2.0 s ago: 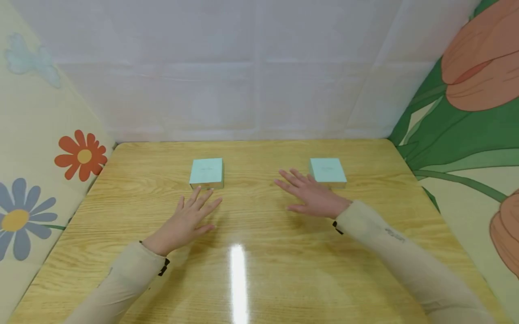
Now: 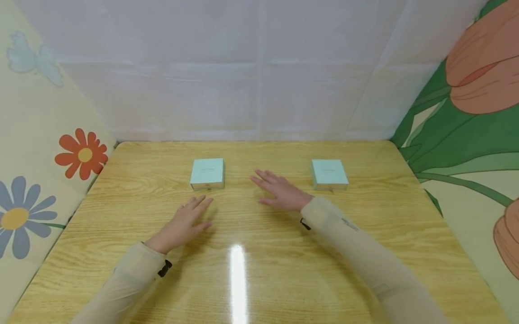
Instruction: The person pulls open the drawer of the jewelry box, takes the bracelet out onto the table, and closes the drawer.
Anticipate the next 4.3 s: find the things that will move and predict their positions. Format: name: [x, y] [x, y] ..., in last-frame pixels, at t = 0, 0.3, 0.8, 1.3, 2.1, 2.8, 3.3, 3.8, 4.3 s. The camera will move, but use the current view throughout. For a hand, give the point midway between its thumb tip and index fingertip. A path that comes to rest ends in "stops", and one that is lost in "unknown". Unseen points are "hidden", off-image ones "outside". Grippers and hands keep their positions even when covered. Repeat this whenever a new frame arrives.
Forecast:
left hand: [211, 212] [207, 208] [203, 205] [202, 203] [201, 202] [201, 199] [200, 195] stops
right hand: [256, 189] [252, 186] [244, 181] [238, 178] [224, 177] [217, 175] stops

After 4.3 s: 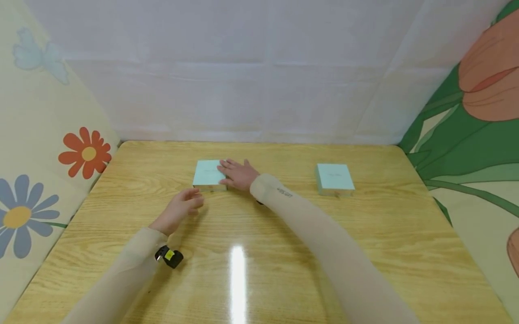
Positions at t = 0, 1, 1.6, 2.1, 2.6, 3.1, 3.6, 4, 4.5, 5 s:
left hand: [201, 194] [207, 192] [210, 189] [213, 190] [214, 190] [213, 191] [213, 192] stops

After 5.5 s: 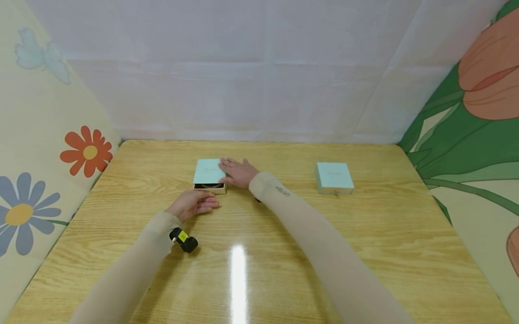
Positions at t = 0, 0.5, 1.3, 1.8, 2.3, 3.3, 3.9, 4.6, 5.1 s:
left hand: [213, 195] [212, 197] [212, 199] [212, 200] [212, 202] [211, 205] stops

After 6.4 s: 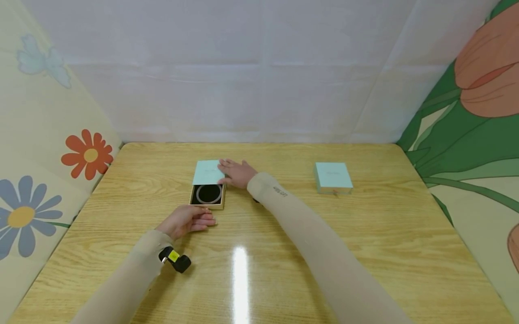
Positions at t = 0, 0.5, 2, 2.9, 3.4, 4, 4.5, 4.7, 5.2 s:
left hand: [210, 212] [210, 213] [208, 215] [201, 209] [211, 198] [217, 205] [218, 204] [216, 203] [210, 205]

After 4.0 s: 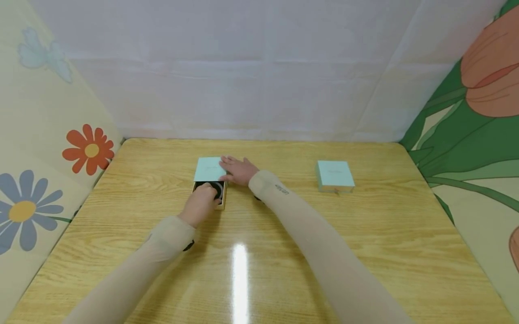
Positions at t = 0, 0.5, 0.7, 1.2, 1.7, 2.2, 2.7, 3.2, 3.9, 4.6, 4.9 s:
pale bangle bracelet: [211, 192] [211, 192] [210, 192] [207, 190] [205, 189] [201, 186] [197, 186] [194, 187] [190, 185] [182, 182] [179, 182]
left hand: [218, 202] [219, 201] [217, 201] [211, 202] [206, 197] [201, 187] [191, 182] [187, 185] [183, 185] [173, 184] [170, 184]

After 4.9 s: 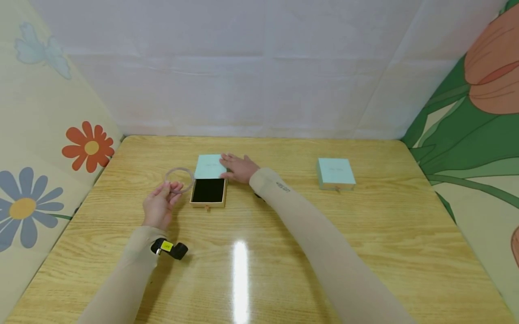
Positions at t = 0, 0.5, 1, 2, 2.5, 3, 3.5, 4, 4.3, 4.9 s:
left hand: [170, 182] [167, 182] [167, 183] [168, 183] [169, 184] [171, 187] [174, 190] [173, 191] stops

